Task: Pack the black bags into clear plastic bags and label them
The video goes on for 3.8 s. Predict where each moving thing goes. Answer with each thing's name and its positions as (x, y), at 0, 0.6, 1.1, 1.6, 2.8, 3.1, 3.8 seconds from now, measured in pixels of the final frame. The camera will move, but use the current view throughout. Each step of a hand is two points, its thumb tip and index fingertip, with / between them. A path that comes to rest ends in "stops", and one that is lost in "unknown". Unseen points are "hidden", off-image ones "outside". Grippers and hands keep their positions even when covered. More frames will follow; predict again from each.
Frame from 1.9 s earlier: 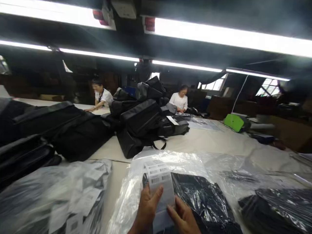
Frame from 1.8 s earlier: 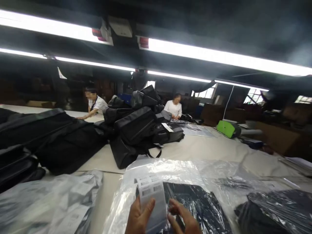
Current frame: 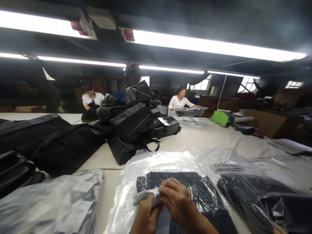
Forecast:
white barcode label sheet: (152, 200) (163, 208) (156, 202) (150, 197) (141, 231) (147, 230) (143, 231)
small barcode sticker: hidden hidden hidden hidden (196, 197) (184, 189) (179, 189)
left hand: (160, 202)/(161, 202) (165, 192)/(164, 191) (161, 194)/(161, 188) (155, 198)/(159, 189) (141, 219)/(137, 209) (148, 222)/(144, 213) (143, 225)/(138, 214)
right hand: (161, 194)/(158, 195) (163, 188)/(160, 182) (162, 187)/(159, 182) (158, 193)/(157, 189) (195, 194)/(196, 197) (183, 189)/(185, 192) (177, 187)/(182, 190)

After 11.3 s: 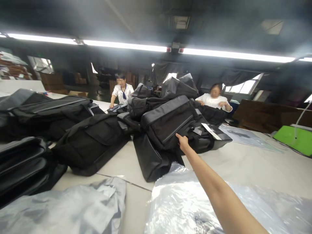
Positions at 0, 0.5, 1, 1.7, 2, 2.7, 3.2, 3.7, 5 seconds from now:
black bag with grey trim and hang tags: (170, 122) (199, 155) hidden hidden hidden hidden hidden hidden hidden

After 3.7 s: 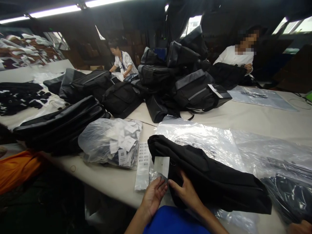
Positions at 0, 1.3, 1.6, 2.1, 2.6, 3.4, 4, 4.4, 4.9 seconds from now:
black bag with grey trim and hang tags: (207, 175) (204, 174) (205, 175) (203, 172) (198, 169) (200, 163) (195, 165) (194, 166) (199, 166)
left hand: (160, 178)/(159, 176) (168, 181)/(168, 178) (163, 172)/(163, 173) (158, 157)/(157, 153) (184, 158)/(187, 148) (186, 143)/(184, 142) (196, 158)/(196, 144) (190, 155)/(185, 147) (184, 146)/(185, 149)
right hand: (170, 180)/(171, 168) (169, 181)/(168, 179) (175, 177)/(174, 185) (223, 208)/(213, 196) (218, 180)/(213, 171) (221, 156)/(219, 149) (212, 174)/(214, 150) (217, 170)/(222, 168) (230, 176)/(231, 169)

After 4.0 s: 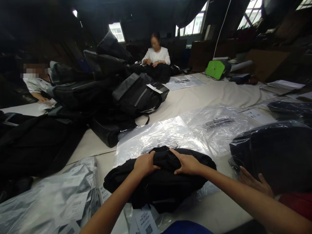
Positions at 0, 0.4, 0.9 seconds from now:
left hand: (159, 168)/(155, 152) (154, 167)/(147, 161) (144, 163)/(146, 165)
right hand: (177, 174)/(171, 148) (179, 166)/(182, 160) (188, 166)/(187, 157)

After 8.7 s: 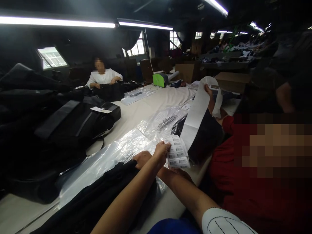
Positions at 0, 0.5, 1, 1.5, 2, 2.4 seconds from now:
white barcode label sheet: (176, 151) (173, 159) (115, 138) stops
black bag with grey trim and hang tags: hidden (111, 200) (98, 204) (100, 207) (104, 201) (104, 207)
left hand: (172, 141)/(171, 143) (178, 150)/(175, 146) (133, 183)/(134, 169) (92, 216)/(94, 204) (95, 205)/(98, 206) (88, 210)/(92, 206)

